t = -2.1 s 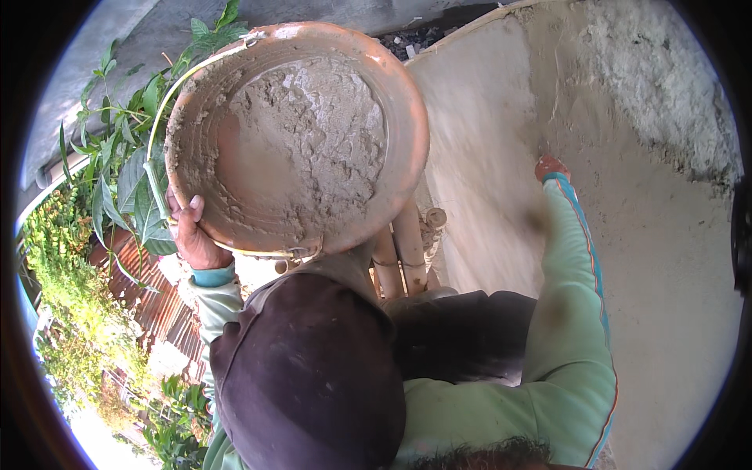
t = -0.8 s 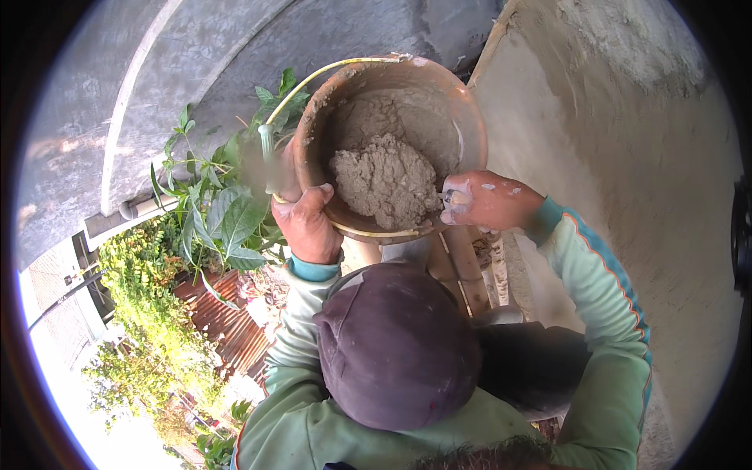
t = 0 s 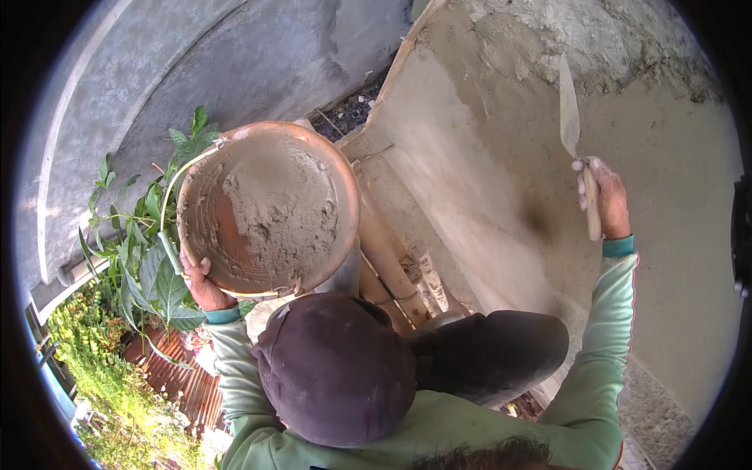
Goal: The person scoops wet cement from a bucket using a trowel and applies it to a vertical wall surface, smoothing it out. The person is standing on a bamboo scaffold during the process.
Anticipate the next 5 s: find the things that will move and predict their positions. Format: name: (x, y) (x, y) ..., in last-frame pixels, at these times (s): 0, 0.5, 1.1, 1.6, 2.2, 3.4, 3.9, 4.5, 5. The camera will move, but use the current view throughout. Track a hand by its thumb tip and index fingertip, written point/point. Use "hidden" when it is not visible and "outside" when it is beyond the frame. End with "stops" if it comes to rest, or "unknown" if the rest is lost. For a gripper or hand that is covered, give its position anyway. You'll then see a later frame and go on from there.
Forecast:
orange plastic bucket: (268, 209) (265, 208) (263, 207) (290, 198) (286, 198) (259, 203) (268, 204) (294, 199) (261, 202)
steel trowel with wooden handle: (570, 117) (487, 77) (565, 123) (381, 143) (301, 229) (559, 87) (510, 133) (311, 225) (282, 216)
left hand: (205, 263)/(188, 233) (201, 258)/(187, 233) (203, 262)/(188, 229) (233, 260)/(203, 204) (236, 258)/(203, 203) (198, 256)/(186, 228) (207, 269)/(180, 216) (250, 260)/(222, 198) (195, 251)/(181, 210)
right hand: (586, 164)/(577, 166) (481, 105)/(494, 99) (553, 167)/(552, 166) (452, 177)/(451, 154) (357, 245)/(377, 237) (545, 119)/(556, 119) (533, 196)/(543, 183) (358, 240)/(359, 225) (362, 230)/(365, 210)

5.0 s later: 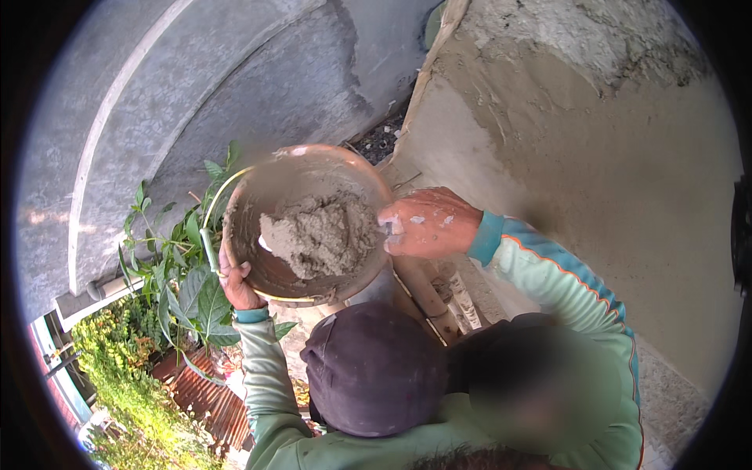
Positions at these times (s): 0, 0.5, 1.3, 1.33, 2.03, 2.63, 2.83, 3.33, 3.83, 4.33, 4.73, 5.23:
steel trowel with wooden handle: (331, 234) (682, 145) (630, 113) (624, 114) (589, 72) (583, 172) (616, 117) (571, 117) (558, 148) (660, 133) (300, 192) (301, 223)
right hand: (400, 244)/(401, 228) (675, 192)/(665, 191) (612, 160)/(607, 156) (608, 162)/(604, 159) (585, 124)/(588, 118) (579, 205)/(589, 198) (608, 167)/(615, 160) (575, 161)/(573, 159) (564, 181)/(571, 176) (622, 192)/(628, 172) (351, 227)/(357, 206) (326, 205)/(322, 196)

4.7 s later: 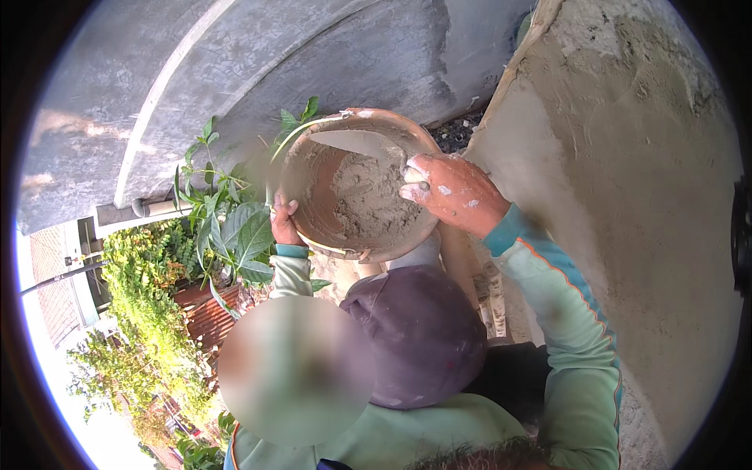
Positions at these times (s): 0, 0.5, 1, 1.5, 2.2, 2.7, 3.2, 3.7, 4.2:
orange plastic bucket: (358, 186) (357, 190) (378, 180) (398, 182) (371, 188) (381, 178) (409, 180) (361, 199) (367, 195)
steel trowel with wooden handle: (367, 146) (361, 177) (405, 128) (405, 220) (566, 82) (527, 119) (425, 216) (421, 188) (625, 54)
left hand: (291, 204)/(288, 178) (296, 203)/(293, 177) (320, 206)/(310, 160) (349, 209)/(335, 160) (297, 212)/(294, 184) (311, 203)/(305, 162) (366, 212)/(360, 153) (296, 233)/(288, 198) (298, 228)/(290, 198)
right hand: (408, 190)/(419, 173) (389, 166)/(387, 157) (459, 158)/(458, 149) (445, 246)/(459, 238) (596, 127)/(595, 132) (575, 171)/(583, 164) (460, 227)/(468, 221) (488, 226)/(495, 216) (643, 98)/(642, 100)

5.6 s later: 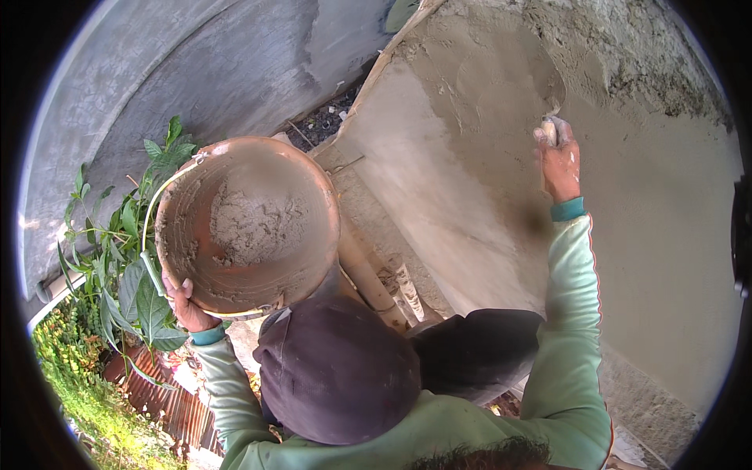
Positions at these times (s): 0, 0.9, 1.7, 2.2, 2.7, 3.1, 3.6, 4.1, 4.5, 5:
orange plastic bucket: (247, 227) (249, 225) (295, 202) (245, 231) (242, 225) (299, 196) (272, 203) (241, 223) (243, 222) (247, 221)
steel trowel with wooden handle: (543, 78) (502, 135) (313, 229) (297, 249) (528, 40) (341, 140) (299, 219) (359, 158) (566, 65) (503, 17)
left hand: (186, 283)/(169, 255) (191, 289)/(168, 244) (259, 253)/(230, 187) (193, 299)/(172, 258) (189, 291)/(169, 243) (262, 243)/(239, 164) (222, 254)/(201, 184) (178, 272)/(164, 233) (178, 269)/(165, 230) (176, 265)/(167, 231)
right hand: (539, 132)/(545, 123) (509, 177)/(510, 176) (351, 245)/(359, 234) (383, 257)/(382, 238) (548, 74)/(545, 87) (380, 172)/(390, 158) (348, 237)/(358, 224) (459, 198)/(463, 189) (580, 114)/(572, 123) (494, 53)/(489, 62)

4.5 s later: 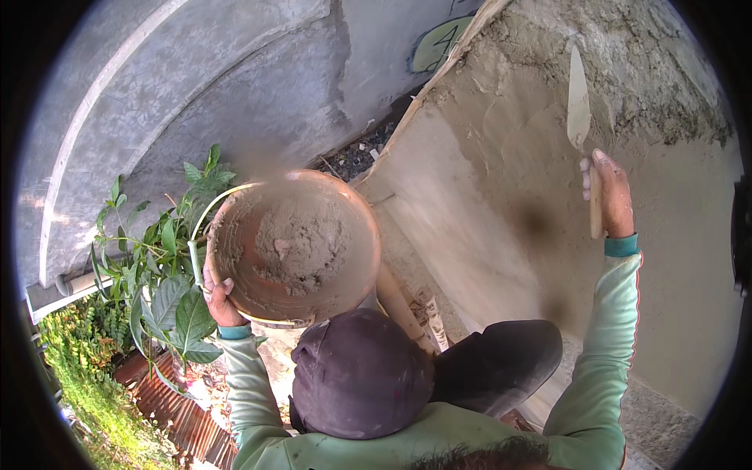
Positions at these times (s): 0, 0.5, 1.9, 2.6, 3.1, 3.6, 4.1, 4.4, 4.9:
orange plastic bucket: (294, 249) (297, 248) (347, 238) (340, 237) (262, 270) (265, 271) (266, 261) stops
steel trowel with wooden handle: (578, 110) (524, 66) (423, 180) (357, 250) (377, 262) (543, 79) (479, 112) (495, 75) (525, 59)
left hand: (229, 284)/(217, 248) (227, 281)/(218, 249) (300, 274)/(282, 214) (293, 274)/(272, 220) (209, 318)/(190, 281) (207, 317)/(192, 287) (204, 306)/(190, 275) stops
right hand: (591, 155)/(584, 164) (517, 101)/(513, 108) (480, 215)/(485, 202) (406, 267)/(412, 254) (443, 286)/(452, 271) (549, 111)/(549, 119) (492, 143)/(494, 138) (507, 107)/(509, 107) (549, 73)/(545, 78)

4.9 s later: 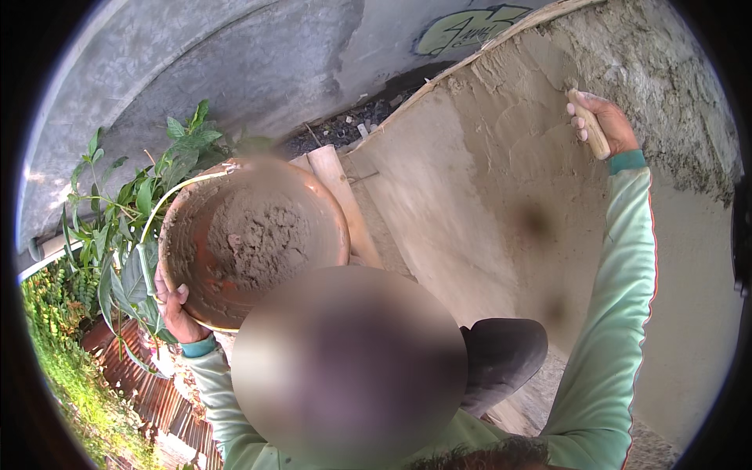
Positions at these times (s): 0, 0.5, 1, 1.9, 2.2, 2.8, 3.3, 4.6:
steel trowel with wooden handle: (557, 70) (607, 85) (509, 104) (479, 98) (477, 110) (495, 96) (570, 98) (506, 143)
right hand: (578, 90)/(572, 93) (601, 132)/(589, 127) (509, 136)/(501, 140) (474, 124)/(469, 128) (476, 138)/(479, 140) (496, 127)/(498, 124) (560, 141)/(559, 133) (509, 171)/(516, 168)

